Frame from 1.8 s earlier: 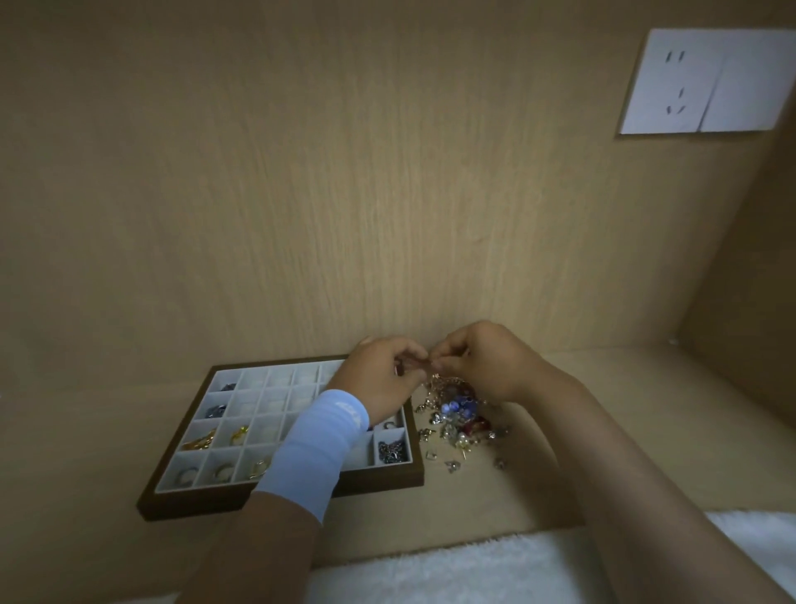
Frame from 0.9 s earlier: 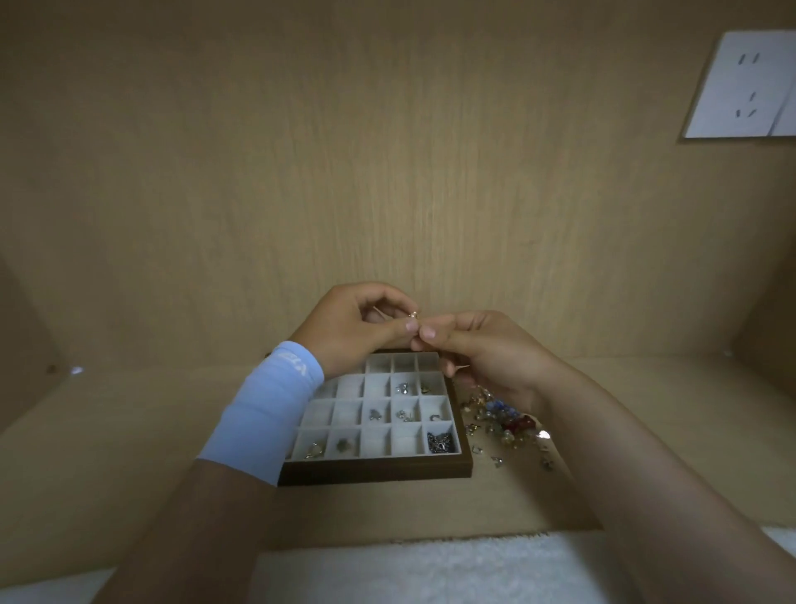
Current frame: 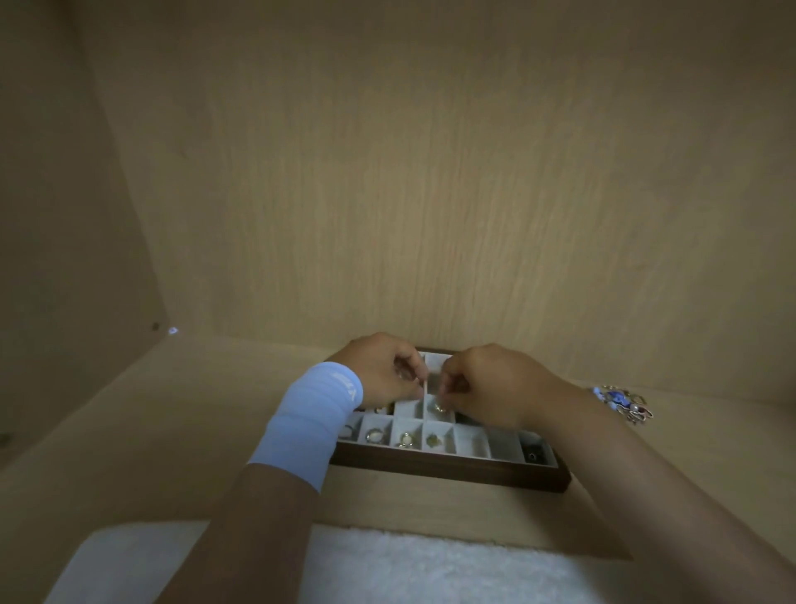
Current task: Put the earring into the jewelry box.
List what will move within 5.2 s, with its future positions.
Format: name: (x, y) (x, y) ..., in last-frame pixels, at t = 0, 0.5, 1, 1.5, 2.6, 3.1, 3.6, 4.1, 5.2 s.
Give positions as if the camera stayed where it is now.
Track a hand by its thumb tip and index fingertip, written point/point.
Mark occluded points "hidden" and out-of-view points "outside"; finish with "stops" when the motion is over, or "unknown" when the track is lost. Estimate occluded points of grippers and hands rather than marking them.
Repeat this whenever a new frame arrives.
blue flower earring: (577, 426) (577, 426) (577, 426) (577, 426) (582, 398) (554, 356) (504, 346) (465, 356) (486, 447)
left hand: (424, 387)/(429, 380) (424, 376)/(434, 374) (523, 370)/(533, 364) (547, 406)/(568, 395) (585, 393)/(589, 373) (566, 339)/(563, 343) (513, 347)/(506, 320) (474, 356)/(477, 337) (486, 430)/(485, 428)
right hand: (439, 394)/(441, 397) (451, 387)/(446, 375) (588, 372)/(567, 362) (600, 411)/(588, 408) (599, 380)/(598, 387) (577, 343)/(565, 339) (528, 337)/(517, 336) (474, 363)/(474, 350) (484, 430)/(485, 435)

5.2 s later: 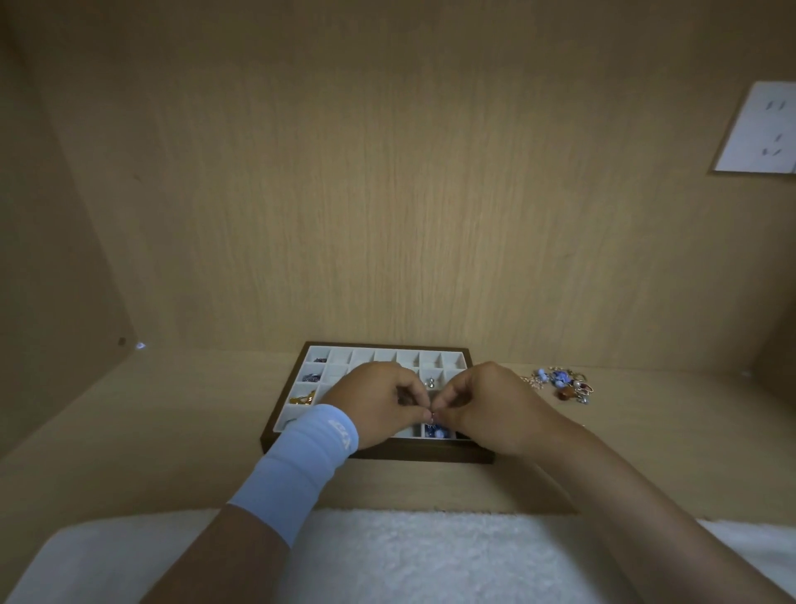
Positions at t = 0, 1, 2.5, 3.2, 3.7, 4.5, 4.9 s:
blue flower earring: (558, 377) (558, 377) (549, 352) (484, 343) (412, 398) (410, 424) (415, 426)
left hand: (432, 412)/(430, 410) (434, 400)/(436, 405) (543, 349)/(553, 347) (478, 334)/(482, 339) (411, 388)/(410, 389) (407, 408)/(407, 409) (415, 414)/(414, 418)
right hand: (430, 412)/(432, 417) (459, 379)/(459, 390) (558, 342)/(546, 339) (499, 321)/(484, 333) (420, 385)/(416, 389) (415, 400)/(421, 412) (433, 418)/(432, 423)

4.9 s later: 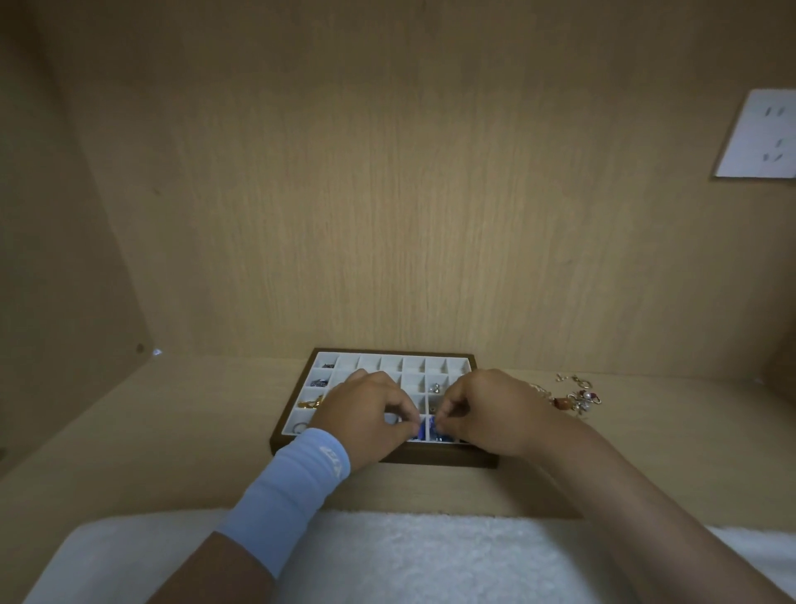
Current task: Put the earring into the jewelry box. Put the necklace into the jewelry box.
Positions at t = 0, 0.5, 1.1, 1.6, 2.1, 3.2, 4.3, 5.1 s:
small silver hoop earring: hidden hidden hidden (533, 399) (526, 366) (364, 396) hidden (364, 405)
left hand: (420, 417)/(420, 421) (421, 388)/(430, 393) (530, 393)/(535, 391) (527, 392)/(535, 403) (522, 367)/(523, 362) (332, 367)/(344, 354) (457, 366)/(471, 364) (499, 366)/(491, 380)
right hand: (438, 422)/(437, 427) (471, 368)/(471, 380) (542, 396)/(532, 391) (538, 401)/(526, 396) (531, 362)/(530, 375) (364, 385)/(363, 392) (524, 380)/(510, 380) (519, 375)/(519, 380)

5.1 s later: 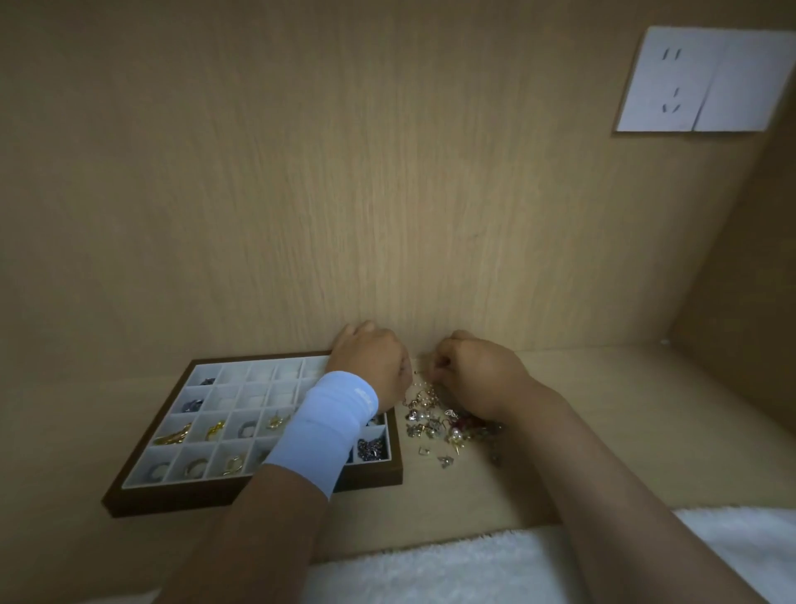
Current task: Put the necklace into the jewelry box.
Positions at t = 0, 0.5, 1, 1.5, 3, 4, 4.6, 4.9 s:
gold beaded necklace: (423, 389) (419, 349) (389, 314) (389, 309) (176, 338) (202, 392) (216, 400) (214, 394)
left hand: (408, 359)/(402, 376) (407, 309)/(414, 318) (384, 288)/(391, 306) (394, 246)/(410, 248) (146, 287)/(152, 288) (204, 369)/(208, 364) (199, 395)/(203, 400) (205, 365)/(208, 375)
right hand: (431, 367)/(433, 371) (422, 335)/(412, 334) (459, 271)/(445, 282) (380, 332)/(361, 323) (194, 369)/(186, 370) (207, 394)/(210, 393) (224, 386)/(220, 395) (221, 372)/(216, 382)

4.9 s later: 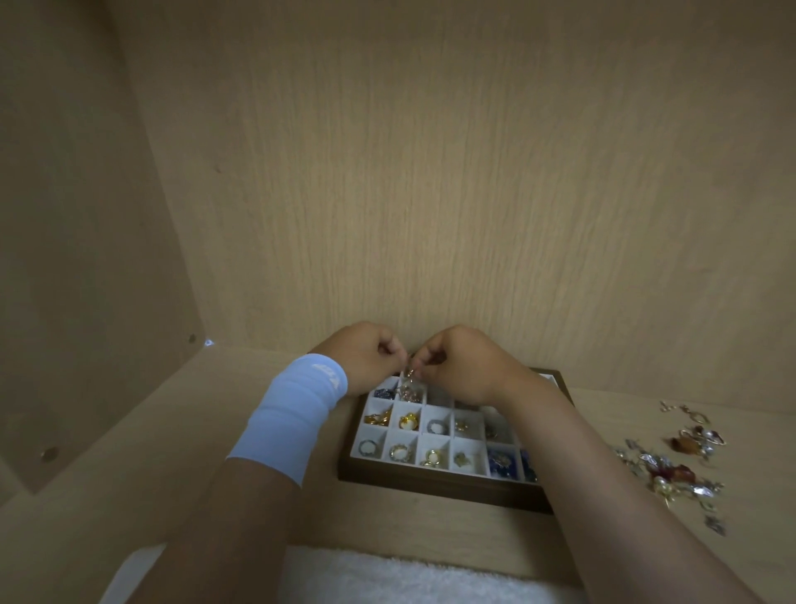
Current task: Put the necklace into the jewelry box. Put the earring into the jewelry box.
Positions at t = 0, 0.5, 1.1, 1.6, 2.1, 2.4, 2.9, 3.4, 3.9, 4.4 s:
small gold hoop earring: (694, 415) (694, 415) (694, 415) hidden hidden hidden (717, 418) (715, 387) (599, 356) (558, 377)
left hand: (403, 358)/(405, 368) (403, 387)/(393, 387) (394, 369)/(404, 372) (455, 375)/(458, 372) (663, 413)/(671, 402) (690, 425)/(683, 406) (672, 413)/(677, 390) (660, 386)/(666, 394) (564, 365)/(567, 358) (530, 369)/(542, 363)
right hand: (415, 367)/(409, 376) (411, 382)/(411, 389) (411, 379)/(411, 387) (488, 359)/(486, 368) (721, 418)/(692, 403) (699, 426)/(674, 412) (692, 409)/(695, 425) (688, 370)/(690, 381) (582, 351)/(582, 351) (552, 367)/(546, 372)

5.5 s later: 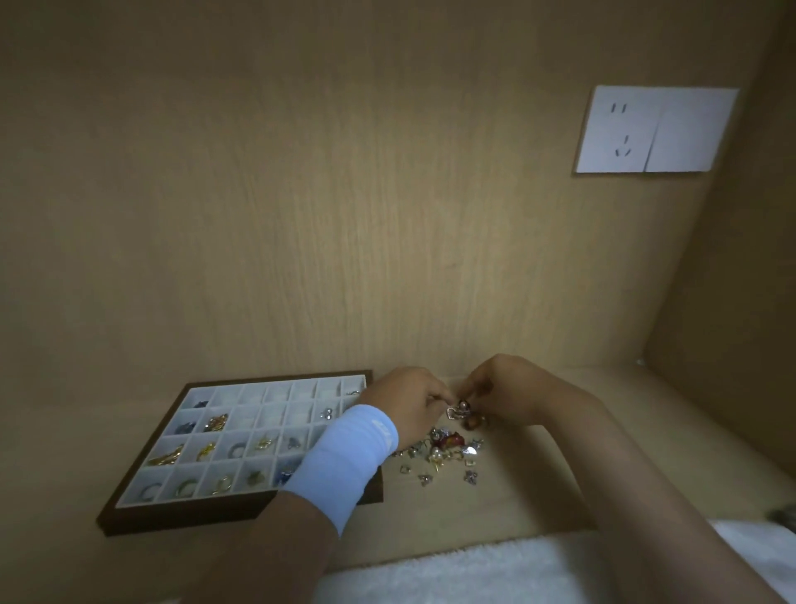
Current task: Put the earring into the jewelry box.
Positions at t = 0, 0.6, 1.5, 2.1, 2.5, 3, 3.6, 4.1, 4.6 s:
gold heart-shaped earring: (456, 411) (444, 411) (433, 388) (434, 375) (419, 365) (349, 348) (352, 367) (352, 387) hidden
left hand: (444, 400)/(457, 403) (435, 407)/(439, 398) (421, 385)/(423, 367) (426, 388)/(432, 381) (419, 375)/(420, 369) (351, 357)/(349, 358) (344, 372)/(353, 368) (335, 379)/(352, 374) (344, 381)/(355, 386)
right hand: (474, 407)/(457, 404) (461, 401)/(461, 400) (445, 381)/(435, 387) (442, 362)/(435, 355) (434, 362)/(427, 354) (355, 345)/(354, 350) (359, 365)/(355, 362) (363, 368)/(354, 371) (372, 381)/(355, 390)

